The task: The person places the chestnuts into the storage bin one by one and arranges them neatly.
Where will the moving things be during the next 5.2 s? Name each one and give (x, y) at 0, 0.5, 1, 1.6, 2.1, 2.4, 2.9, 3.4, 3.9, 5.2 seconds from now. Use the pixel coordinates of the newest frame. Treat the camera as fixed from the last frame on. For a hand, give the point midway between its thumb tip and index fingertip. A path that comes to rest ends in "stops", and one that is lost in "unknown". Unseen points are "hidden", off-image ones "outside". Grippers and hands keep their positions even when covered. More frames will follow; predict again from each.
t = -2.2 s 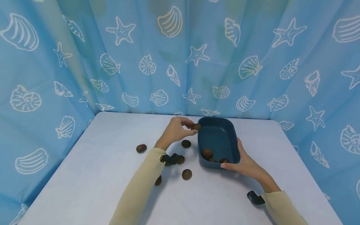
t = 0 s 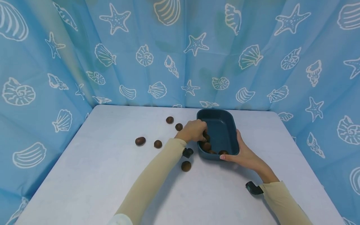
brown chestnut: (140, 141) (140, 141) (140, 141) (140, 141) (141, 141) (141, 141) (141, 139) (145, 135) (152, 127) (209, 125)
left hand: (208, 137) (210, 135) (186, 120) (154, 124) (145, 137) (144, 142) (145, 140) (148, 136) (155, 129) (211, 126)

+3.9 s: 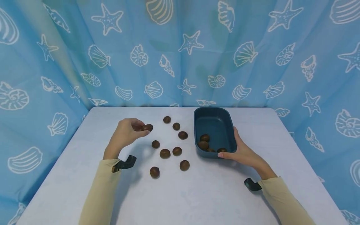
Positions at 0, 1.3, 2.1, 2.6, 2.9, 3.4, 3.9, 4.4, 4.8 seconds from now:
brown chestnut: (148, 128) (205, 124) (215, 134) (217, 138) (216, 141) (216, 142) (217, 145) stops
left hand: (151, 129) (207, 125) (216, 134) (217, 138) (216, 140) (217, 142) (217, 143) stops

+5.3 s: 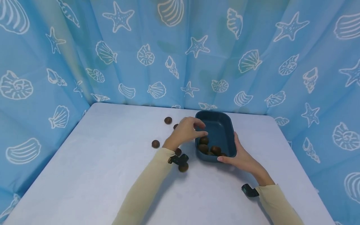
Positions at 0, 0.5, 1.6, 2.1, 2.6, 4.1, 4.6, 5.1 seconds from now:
brown chestnut: (156, 144) (156, 144) (156, 144) (159, 136) (166, 129) (205, 128) (212, 132) (213, 139)
left hand: (208, 130) (171, 124) (161, 143) (163, 136) (170, 130) (207, 128) (214, 133) (216, 139)

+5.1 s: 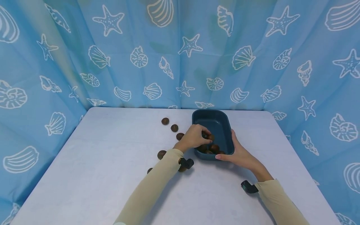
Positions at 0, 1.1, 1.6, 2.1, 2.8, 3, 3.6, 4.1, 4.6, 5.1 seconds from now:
left hand: (213, 137) (212, 139) (212, 140) (210, 132) (167, 132) (162, 142) (156, 163) (157, 172) (157, 172) (160, 169)

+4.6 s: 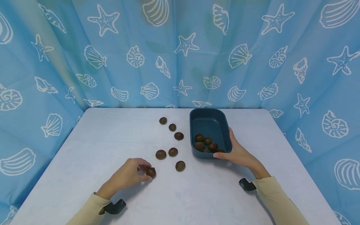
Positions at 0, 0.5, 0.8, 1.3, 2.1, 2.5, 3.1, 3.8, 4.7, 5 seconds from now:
brown chestnut: (151, 173) (153, 170) (159, 164) (177, 151) (206, 137) (216, 136) (220, 138) (219, 140) (219, 143) (219, 145)
left hand: (156, 171) (158, 169) (164, 163) (181, 151) (210, 136) (219, 135) (222, 136) (221, 139) (222, 141) (222, 142)

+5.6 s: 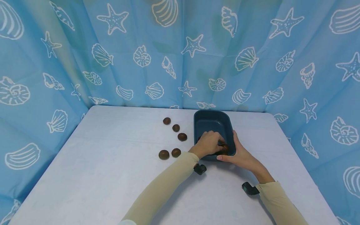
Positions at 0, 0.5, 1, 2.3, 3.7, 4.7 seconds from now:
brown chestnut: (182, 137) (182, 137) (182, 137) (182, 137) (182, 137) (186, 123)
left hand: (226, 144) (214, 129) (191, 121) (184, 130) (185, 137) (189, 123)

